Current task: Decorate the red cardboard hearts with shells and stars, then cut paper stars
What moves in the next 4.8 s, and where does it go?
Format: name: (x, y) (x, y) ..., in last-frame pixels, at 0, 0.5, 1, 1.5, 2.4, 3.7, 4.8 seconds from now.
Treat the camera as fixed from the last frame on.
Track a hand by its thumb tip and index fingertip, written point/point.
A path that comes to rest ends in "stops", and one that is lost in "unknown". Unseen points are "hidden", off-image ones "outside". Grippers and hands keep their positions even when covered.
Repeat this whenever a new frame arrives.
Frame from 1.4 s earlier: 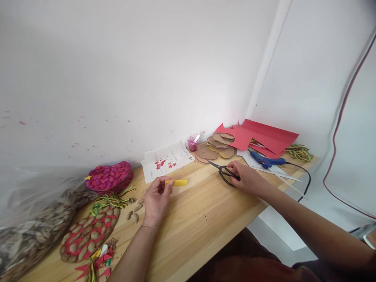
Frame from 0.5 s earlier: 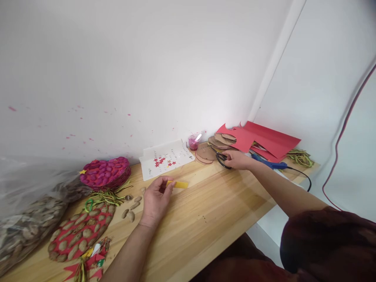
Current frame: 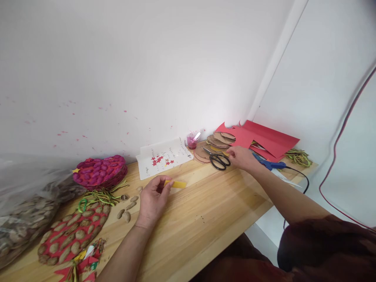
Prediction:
yellow paper strip: (176, 184) (176, 184) (175, 180) (175, 176) (176, 173) (176, 176) (177, 180)
left hand: (173, 183)/(170, 181) (173, 182)/(170, 181) (170, 179)/(166, 177) (161, 174)/(166, 176) (163, 176)/(165, 177) (152, 172)/(157, 176) (163, 175)/(166, 177)
right hand: (231, 156)/(226, 153) (230, 154)/(229, 152) (177, 174)/(176, 172) (176, 173)/(179, 175) (177, 170)/(177, 171) (177, 172)/(177, 174) (176, 175)/(177, 177)

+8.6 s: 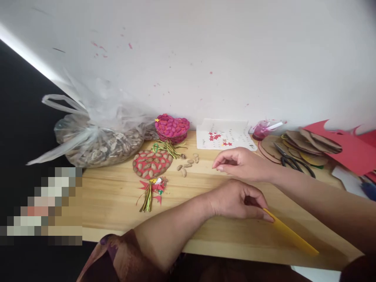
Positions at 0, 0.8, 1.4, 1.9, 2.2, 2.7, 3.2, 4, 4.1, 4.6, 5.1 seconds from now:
yellow paper strip: (290, 231) (261, 174) (246, 154) (250, 156) (246, 156) (247, 156) (249, 155) (247, 155) (247, 156) (245, 156) (240, 158)
left hand: (281, 224)/(270, 219) (255, 174)/(245, 176) (241, 161)/(235, 161) (234, 155)/(232, 162) (237, 158)/(232, 165) (238, 160)/(232, 164) (239, 160)/(233, 156) (241, 161)/(237, 156) (242, 161)/(238, 156) (237, 160)/(232, 161) (238, 161)/(231, 162)
right hand: (220, 168)/(214, 169) (226, 140)/(223, 145) (238, 156)/(239, 159) (243, 154)/(243, 161) (240, 158)/(237, 162) (239, 159)/(239, 162) (244, 159)/(246, 158) (241, 161)/(240, 159) (240, 161)/(238, 162) (240, 159)/(239, 161) (236, 162)/(238, 163)

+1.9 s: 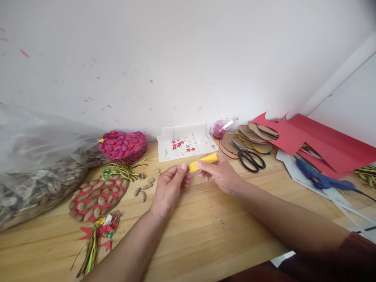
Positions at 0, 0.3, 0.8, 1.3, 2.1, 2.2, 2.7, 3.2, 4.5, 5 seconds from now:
yellow paper strip: (203, 162) (201, 163) (202, 162) (202, 163) (200, 163) (201, 163) (200, 164) (197, 166) (189, 169) (195, 164)
left hand: (188, 165)/(190, 172) (192, 168)/(190, 175) (193, 170)/(190, 173) (192, 171)/(188, 166) (194, 171)/(191, 166) (195, 172)/(192, 166) (192, 170)/(189, 171) (194, 171)/(190, 171) (192, 171)/(188, 169) (176, 159)/(177, 160)
right hand: (195, 163)/(200, 168) (194, 168)/(195, 170) (193, 169)/(196, 170) (197, 168)/(201, 165) (195, 171)/(196, 167) (194, 171)/(195, 171) (194, 168)/(197, 169) (192, 172)/(196, 172) (192, 171)/(197, 171) (198, 162)/(202, 167)

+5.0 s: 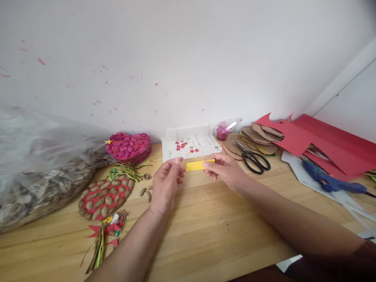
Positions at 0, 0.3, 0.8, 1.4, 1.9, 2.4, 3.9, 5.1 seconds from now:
left hand: (181, 160)/(182, 161) (194, 168)/(191, 176) (181, 161)/(177, 155) (171, 157)/(172, 157) (179, 161)/(180, 160) (182, 162)/(185, 166) (193, 168)/(189, 167) (199, 172)/(196, 173)
right hand: (203, 163)/(206, 168) (199, 169)/(204, 174) (204, 163)/(209, 168) (206, 161)/(210, 166) (207, 160)/(211, 165) (206, 162)/(210, 165) (201, 167)/(202, 179) (198, 171)/(198, 174)

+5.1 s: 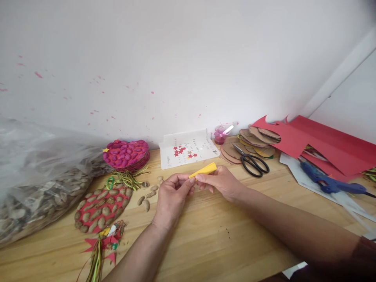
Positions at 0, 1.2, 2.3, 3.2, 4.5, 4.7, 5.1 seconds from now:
right hand: (196, 177)/(196, 181) (200, 171)/(203, 173) unknown

